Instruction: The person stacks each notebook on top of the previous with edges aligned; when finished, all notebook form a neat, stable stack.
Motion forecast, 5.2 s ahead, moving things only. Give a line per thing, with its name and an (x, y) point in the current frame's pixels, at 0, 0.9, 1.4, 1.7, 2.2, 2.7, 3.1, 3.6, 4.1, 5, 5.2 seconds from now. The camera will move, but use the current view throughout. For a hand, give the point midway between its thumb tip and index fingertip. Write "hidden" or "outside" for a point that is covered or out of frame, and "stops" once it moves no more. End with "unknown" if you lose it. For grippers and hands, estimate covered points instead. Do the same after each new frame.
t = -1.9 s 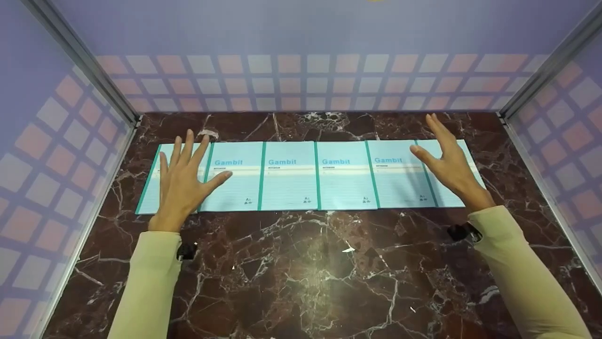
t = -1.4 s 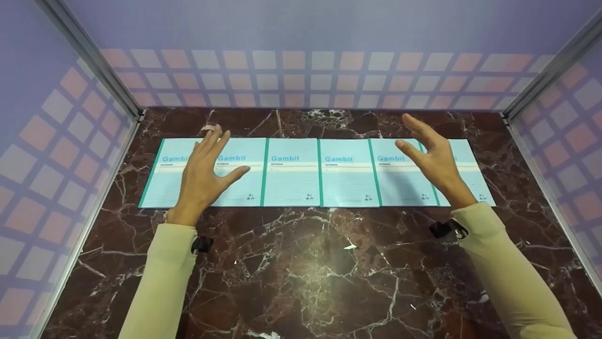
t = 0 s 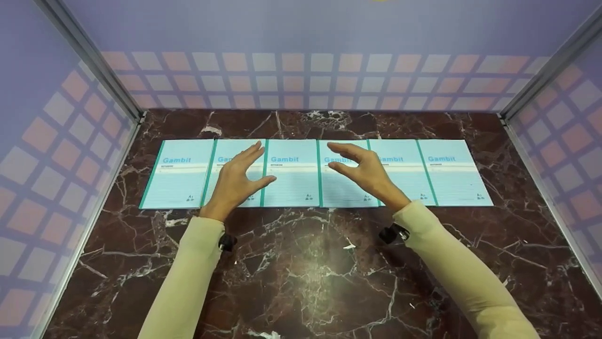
light blue Gambit notebook: (293, 172) (293, 172) (293, 172) (291, 172) (291, 172) (291, 171) (291, 175) (292, 179) (292, 184) (291, 191) (291, 192)
left hand: (267, 160) (275, 175) (275, 181) (276, 182) (275, 182) (275, 182) (275, 185) (275, 189) (275, 195) (275, 203) unknown
right hand: (326, 152) (308, 174) (306, 183) (306, 185) (305, 186) (306, 185) (305, 188) (306, 193) (306, 199) (306, 208) (306, 209)

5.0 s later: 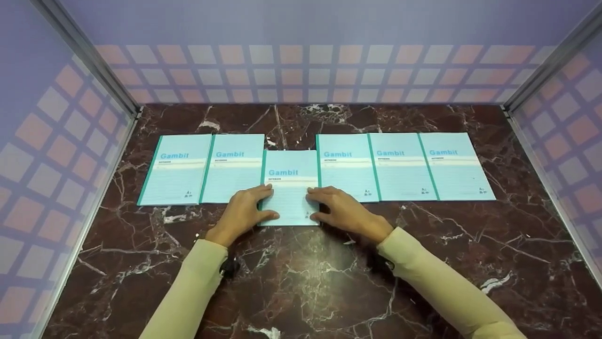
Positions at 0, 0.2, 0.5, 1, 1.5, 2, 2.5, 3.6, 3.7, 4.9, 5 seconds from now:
right hand: (305, 203) (305, 204) (306, 205) (310, 207) (319, 212) (317, 217) (317, 218) (318, 212) (318, 210) (317, 204) (319, 203)

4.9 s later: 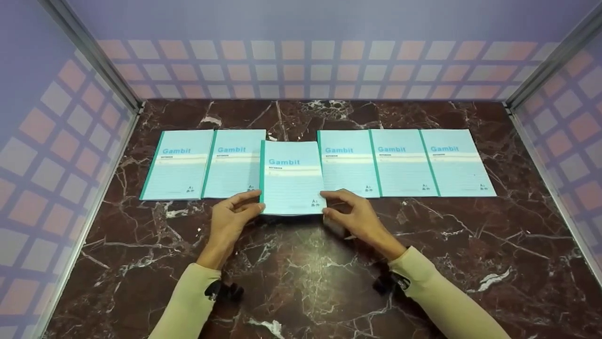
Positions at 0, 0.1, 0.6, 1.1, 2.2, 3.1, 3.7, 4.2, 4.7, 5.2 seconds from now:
light blue Gambit notebook: (293, 177) (293, 176) (303, 168) (315, 162) (340, 158) (349, 160) stops
left hand: (259, 195) (261, 195) (270, 190) (283, 185) (308, 180) (320, 180) stops
right hand: (319, 199) (320, 198) (331, 191) (344, 185) (367, 180) (375, 181) (375, 182) (373, 186) stops

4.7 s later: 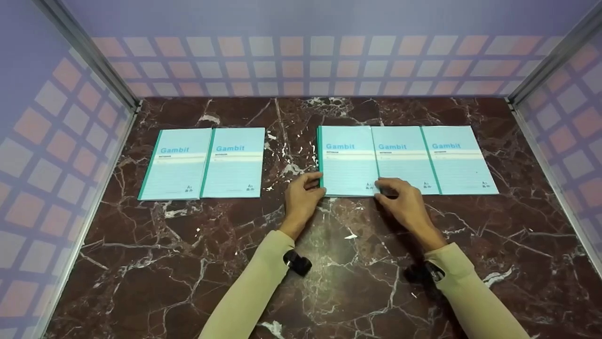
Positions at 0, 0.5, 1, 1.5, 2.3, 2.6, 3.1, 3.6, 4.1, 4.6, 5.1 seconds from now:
light blue Gambit notebook: (348, 160) (347, 161) (340, 163) (339, 163) (339, 163) (336, 162) (326, 161) stops
left hand: (321, 177) (320, 178) (311, 180) (312, 187) (311, 188) (308, 186) (300, 187) (298, 186) (306, 176) (332, 172) (360, 176)
right hand: (374, 186) (373, 188) (366, 189) (365, 188) (364, 189) (362, 188) (351, 186) (348, 185) (352, 178) (380, 175) (409, 172)

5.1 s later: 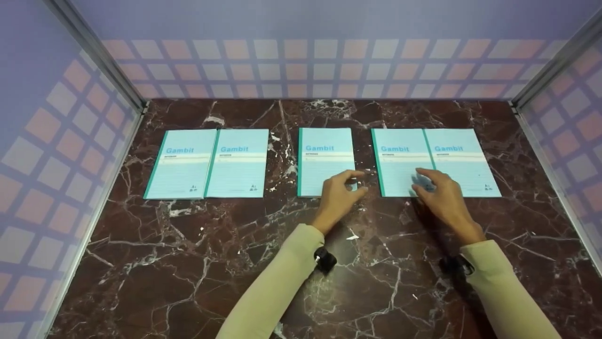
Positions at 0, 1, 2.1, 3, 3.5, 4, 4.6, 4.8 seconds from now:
left hand: (362, 178) (386, 185) (387, 181) (384, 181) (381, 180) (379, 180) (371, 180) (367, 180)
right hand: (411, 174) (428, 183) (426, 190) (428, 187) (429, 184) (427, 185) (422, 184) (419, 182)

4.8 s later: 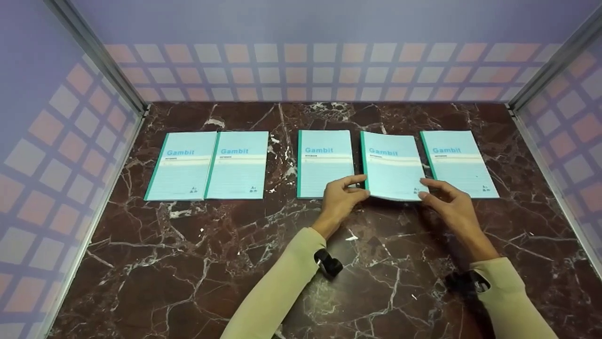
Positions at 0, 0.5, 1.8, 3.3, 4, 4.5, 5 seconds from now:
light blue Gambit notebook: (392, 166) (384, 163) (353, 160) (326, 163) stops
left hand: (365, 181) (354, 181) (323, 182) (297, 186) (299, 186) (288, 182) (242, 176)
right hand: (418, 183) (407, 181) (374, 179) (348, 187) (349, 185) (343, 172) (300, 173)

